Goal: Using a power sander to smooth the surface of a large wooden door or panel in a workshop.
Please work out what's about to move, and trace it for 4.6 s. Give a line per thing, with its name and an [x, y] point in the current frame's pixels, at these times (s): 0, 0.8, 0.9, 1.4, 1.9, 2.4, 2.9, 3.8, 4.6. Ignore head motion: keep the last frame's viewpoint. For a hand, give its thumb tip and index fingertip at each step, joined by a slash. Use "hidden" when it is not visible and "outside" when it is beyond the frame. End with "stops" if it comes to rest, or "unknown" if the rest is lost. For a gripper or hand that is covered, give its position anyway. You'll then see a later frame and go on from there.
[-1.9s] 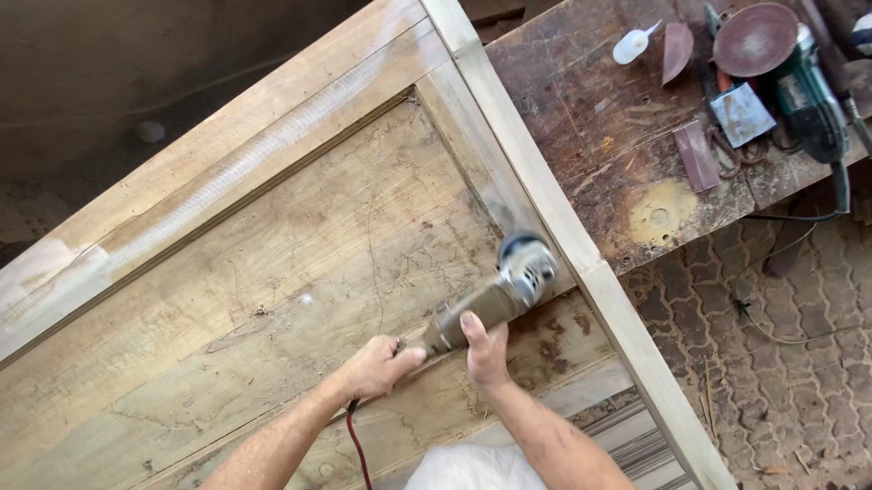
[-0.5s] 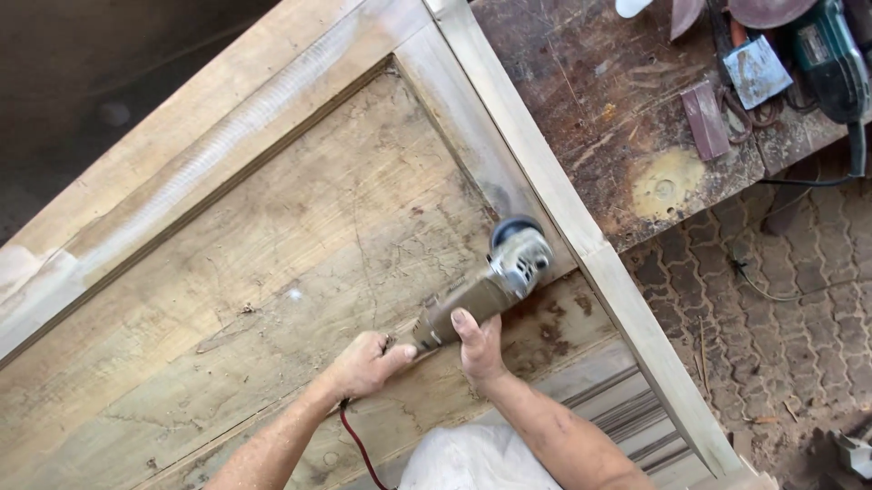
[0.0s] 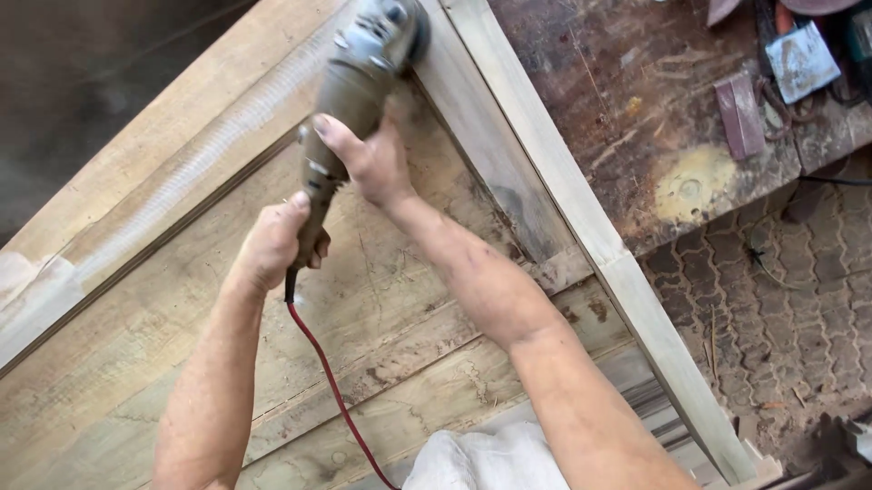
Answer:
olive-brown power sander with red cord: [350, 98] [502, 335] [480, 313] [496, 299] [336, 115] [176, 271] [326, 54] [15, 304] [60, 283]
left hand: [301, 193]/[325, 239] [435, 391]/[413, 421] [424, 371]/[417, 400] [432, 363]/[411, 390] [360, 213]/[398, 258] [223, 334]/[282, 335] [347, 144]/[386, 193] [78, 349]/[141, 346] [114, 334]/[176, 323]
right hand: [317, 126]/[323, 96] [467, 356]/[472, 335] [451, 337]/[454, 311] [469, 320]/[472, 288] [331, 138]/[346, 123] [165, 311]/[201, 265] [317, 73]/[332, 76] [11, 336]/[39, 304] [31, 332]/[79, 274]

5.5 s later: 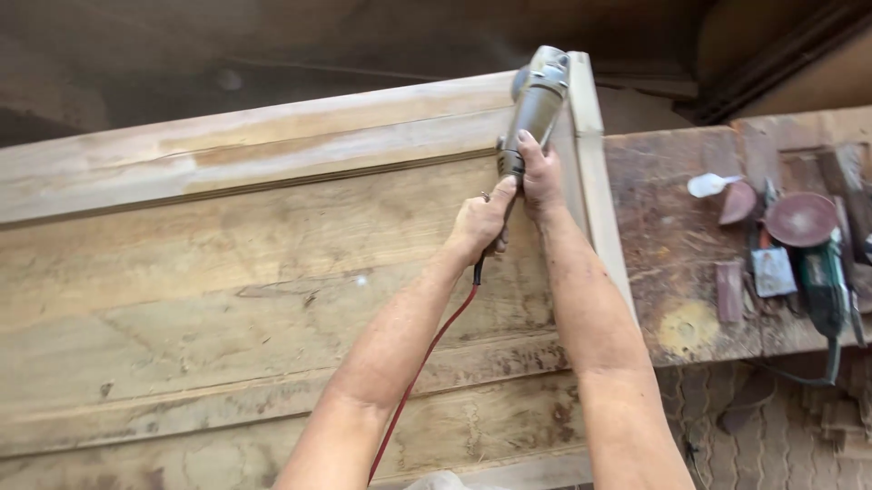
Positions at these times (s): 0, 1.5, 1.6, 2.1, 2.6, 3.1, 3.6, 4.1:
olive-brown power sander with red cord: [531, 122] [153, 203] [220, 189] [504, 148] [412, 159] [88, 216] [193, 212] [450, 165]
left hand: [509, 179]/[508, 232] [161, 261]/[204, 295] [224, 251]/[257, 283] [481, 205]/[482, 250] [397, 223]/[407, 274] [98, 278]/[151, 300] [192, 276]/[233, 306] [431, 223]/[436, 268]
right hand: [521, 132]/[520, 135] [124, 225]/[169, 210] [198, 209]/[235, 197] [482, 161]/[486, 161] [410, 168]/[415, 172] [58, 245]/[108, 231] [174, 235]/[209, 227] [423, 178]/[437, 185]

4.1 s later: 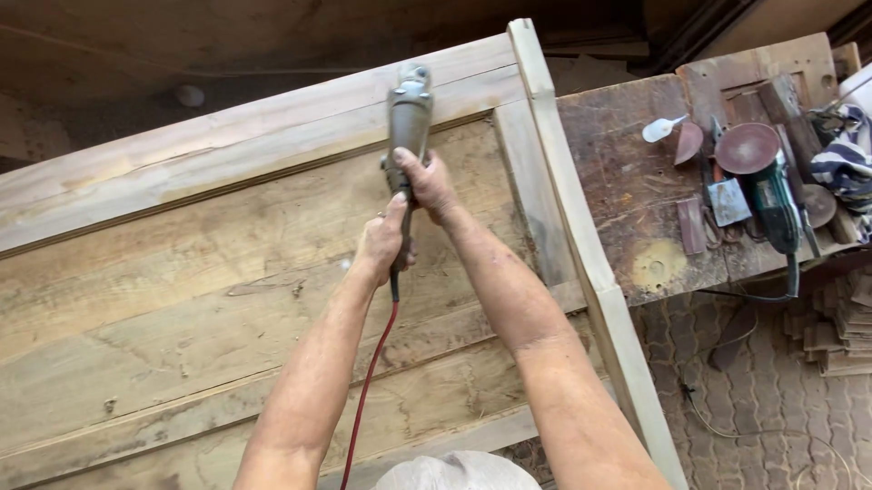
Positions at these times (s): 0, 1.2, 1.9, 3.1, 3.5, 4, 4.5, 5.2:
olive-brown power sander with red cord: [407, 136] outside [213, 216] [215, 221] [63, 276] [320, 206] [475, 138] [26, 285]
left hand: [399, 194]/[411, 238] outside/[9, 358] [216, 277]/[250, 309] [227, 282]/[254, 310] [72, 338]/[132, 357] [317, 269]/[339, 313] [461, 195]/[466, 239] [47, 346]/[101, 362]
right hand: [383, 151]/[401, 160] outside [189, 245]/[225, 234] [193, 246]/[223, 239] [51, 308]/[96, 287] [304, 227]/[323, 219] [481, 151]/[470, 147] [13, 311]/[55, 296]

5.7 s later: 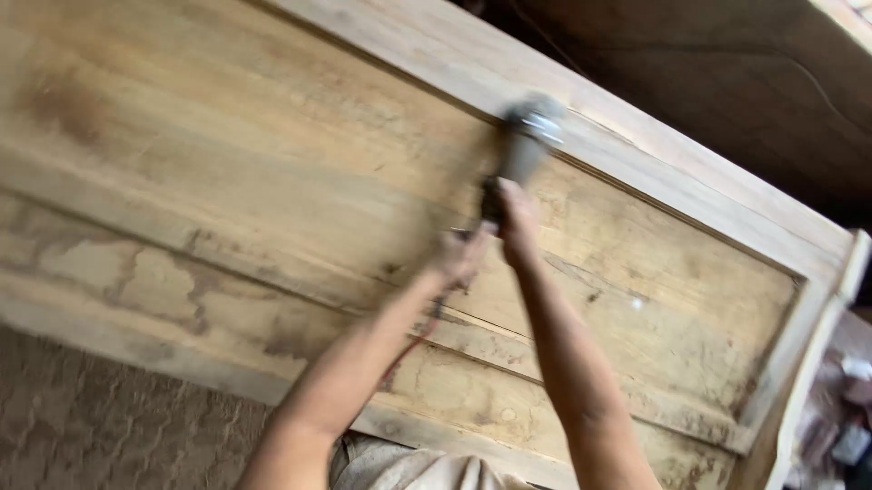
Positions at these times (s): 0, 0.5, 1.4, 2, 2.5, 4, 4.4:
olive-brown power sander with red cord: [516, 163] [451, 168] [557, 452] outside [557, 456] [557, 443] [477, 439]
left hand: [487, 228]/[475, 258] [427, 224]/[424, 252] outside outside outside outside outside
right hand: [501, 182]/[494, 186] [455, 155]/[444, 151] outside/[562, 464] outside/[740, 478] [534, 472]/[533, 442] [536, 458]/[535, 428] [464, 462]/[465, 430]

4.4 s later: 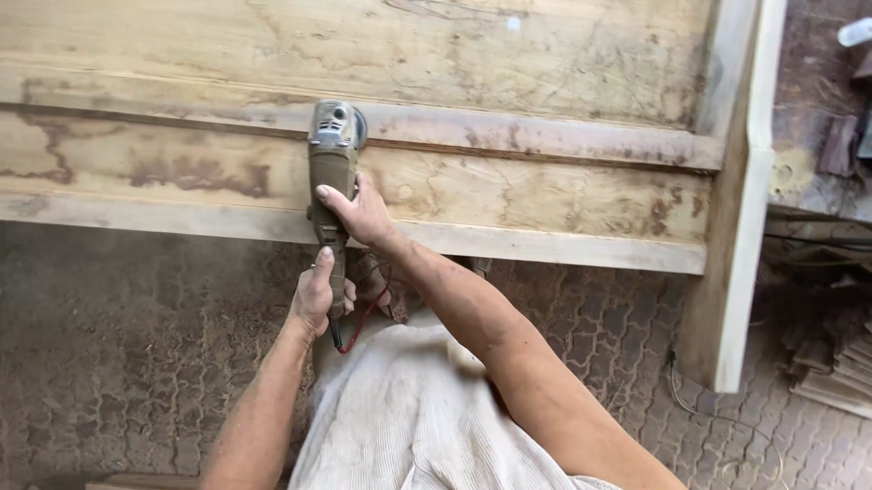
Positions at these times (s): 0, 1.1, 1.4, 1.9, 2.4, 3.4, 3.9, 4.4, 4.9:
olive-brown power sander with red cord: [331, 177] [592, 197] [599, 183] [711, 163] [718, 190] [361, 178] [646, 173] [537, 174] [637, 185]
left hand: [322, 246]/[350, 291] [567, 264]/[551, 285] [570, 244]/[566, 291] [673, 220]/[643, 267] [665, 253]/[626, 280] [355, 251]/[385, 288] [602, 233]/[589, 273] [517, 247]/[528, 289] [602, 248]/[589, 279]
right hand: [311, 192]/[334, 186] [568, 197]/[575, 199] [586, 197]/[585, 194] [706, 157]/[699, 162] [713, 186]/[705, 189] [334, 191]/[352, 180] [629, 176]/[619, 165] [511, 180]/[515, 165] [629, 189]/[612, 191]

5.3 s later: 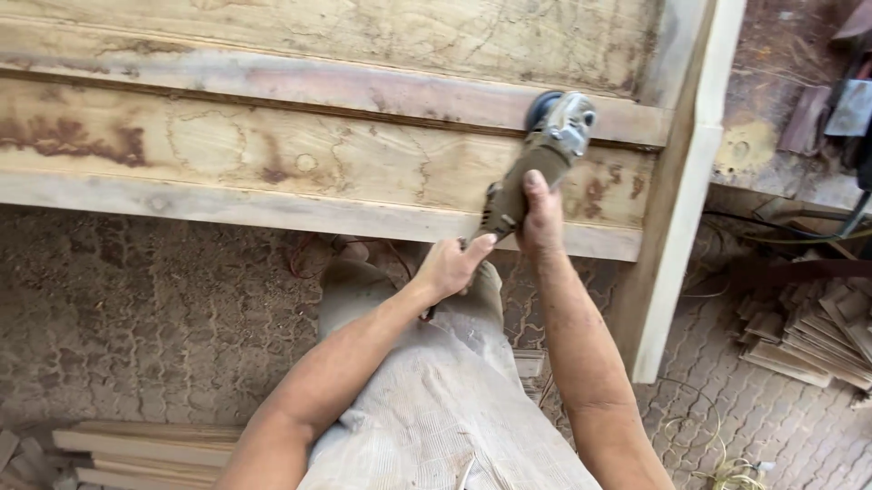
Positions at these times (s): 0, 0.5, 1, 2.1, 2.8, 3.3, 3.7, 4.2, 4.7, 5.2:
olive-brown power sander with red cord: [535, 169] [307, 170] [472, 166] [200, 153] [313, 116] outside outside outside [230, 120] outside
left hand: [498, 242]/[473, 283] [308, 250]/[337, 293] [425, 236]/[404, 286] [190, 241]/[210, 290] [258, 190]/[255, 240] outside outside outside [167, 195]/[184, 237] outside
right hand: [531, 176]/[529, 163] [270, 188]/[293, 165] [477, 170]/[474, 164] [158, 166]/[195, 150] [329, 120]/[332, 114] outside outside outside [239, 127]/[250, 118] outside

